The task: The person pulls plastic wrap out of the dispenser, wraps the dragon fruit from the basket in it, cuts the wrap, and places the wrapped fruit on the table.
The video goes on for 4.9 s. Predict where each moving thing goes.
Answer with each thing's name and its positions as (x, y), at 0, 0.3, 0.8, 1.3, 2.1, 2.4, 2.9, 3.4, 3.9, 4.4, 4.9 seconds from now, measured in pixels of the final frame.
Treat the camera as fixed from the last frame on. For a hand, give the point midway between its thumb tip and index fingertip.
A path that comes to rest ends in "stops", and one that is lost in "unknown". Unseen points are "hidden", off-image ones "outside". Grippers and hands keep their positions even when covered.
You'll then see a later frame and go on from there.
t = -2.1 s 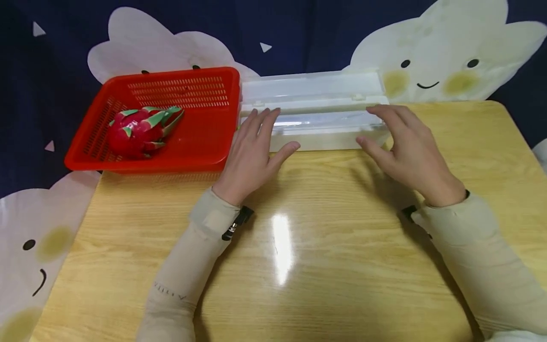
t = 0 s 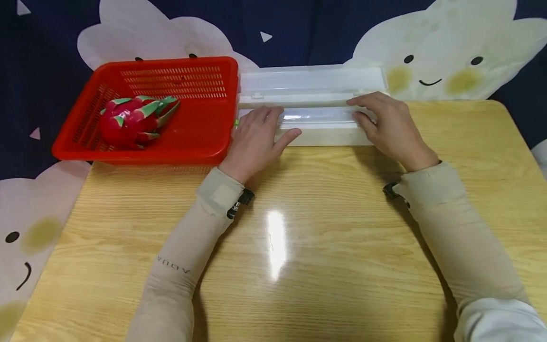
left hand: (293, 121) (287, 119) (283, 116) stops
right hand: (353, 109) (353, 108) (351, 107) (350, 107) (356, 109) (356, 107) (360, 103) (359, 99) (359, 106) (363, 105) (369, 104)

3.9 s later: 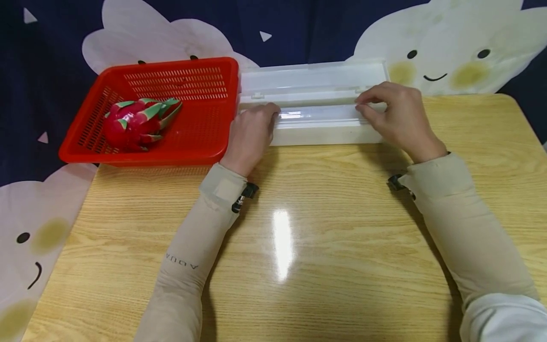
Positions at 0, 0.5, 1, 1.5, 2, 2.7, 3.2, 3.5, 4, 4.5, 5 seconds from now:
left hand: (280, 112) (280, 114) (279, 115) (279, 116) (279, 116) (279, 117) (278, 117) (279, 116) (280, 117) (278, 126) (278, 129)
right hand: (360, 104) (364, 103) (370, 102) (364, 104) (363, 106) (363, 103) (364, 107) (364, 109) (363, 112) (364, 115) (366, 121)

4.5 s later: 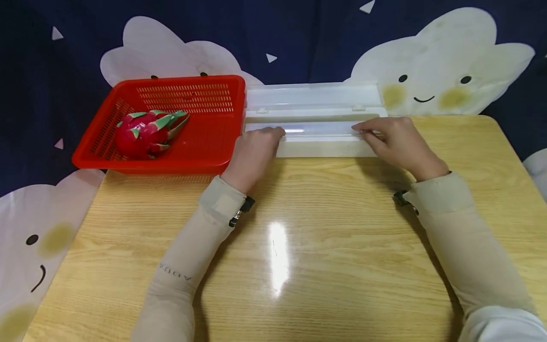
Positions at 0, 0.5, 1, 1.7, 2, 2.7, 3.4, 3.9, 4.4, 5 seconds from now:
clear plastic wrap: (316, 130) (317, 131) (317, 133) (317, 135) (317, 136) (316, 138) (316, 139) stops
left hand: (281, 138) (281, 141) (278, 144) (277, 149) (277, 150) (279, 153) (277, 152) (271, 152) (270, 157) (271, 162)
right hand: (360, 130) (363, 135) (363, 139) (367, 145) (366, 148) (366, 151) (367, 153) (370, 153) (368, 155) (369, 159)

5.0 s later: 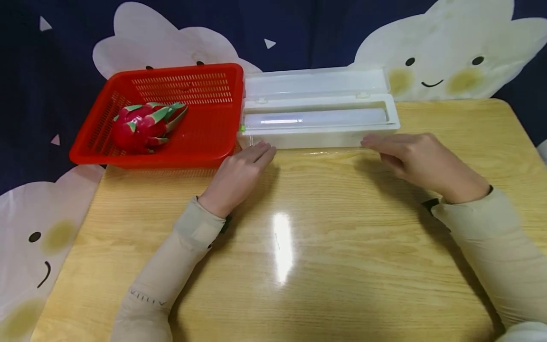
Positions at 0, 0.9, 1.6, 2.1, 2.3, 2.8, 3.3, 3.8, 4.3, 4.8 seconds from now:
clear plastic wrap: (318, 134) (317, 139) (318, 142) (318, 145) (318, 146) (317, 149) (317, 151) (317, 153) stops
left hand: (271, 155) (273, 160) (272, 164) (272, 167) (271, 169) (271, 173) (271, 177) (271, 181) stops
right hand: (374, 149) (378, 153) (375, 161) (371, 166) (370, 168) (368, 173) (368, 178) (369, 180) (369, 182) (368, 185)

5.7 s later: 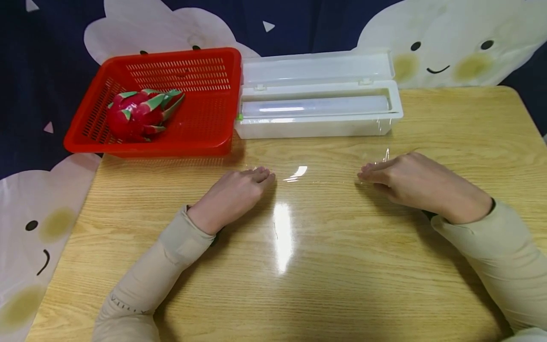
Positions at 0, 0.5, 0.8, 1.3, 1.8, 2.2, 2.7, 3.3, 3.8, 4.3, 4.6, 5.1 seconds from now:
clear plastic wrap: (317, 149) (317, 150) (317, 151) (316, 153) (316, 154) (316, 155) (316, 156) (317, 158) (316, 159) stops
left hand: (269, 179) (267, 182) (266, 184) (266, 188) (263, 192) (260, 195) (261, 199) (259, 203) (260, 204) (261, 207) (259, 209) (259, 212)
right hand: (369, 181) (369, 184) (369, 186) (369, 190) (368, 194) (367, 197) (367, 200) (365, 204) (365, 207) (366, 209) (366, 211) (365, 215)

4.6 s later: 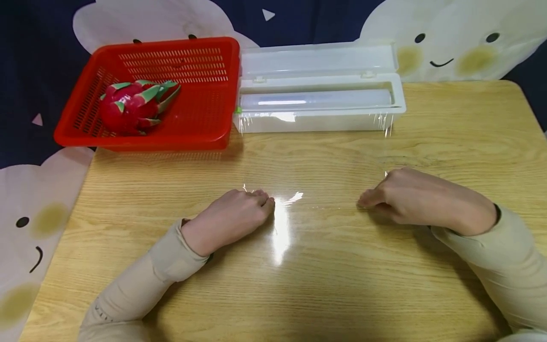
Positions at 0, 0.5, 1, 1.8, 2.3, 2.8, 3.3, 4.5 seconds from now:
clear plastic wrap: (316, 158) (316, 159) (317, 161) (316, 163) (316, 165) (316, 168) (316, 170) (317, 175)
left hand: (259, 206) (259, 209) (258, 212) (259, 217) (259, 220) (260, 225) (260, 230) (259, 241)
right hand: (367, 208) (366, 212) (366, 214) (368, 219) (367, 224) (370, 231) (369, 233) (369, 242)

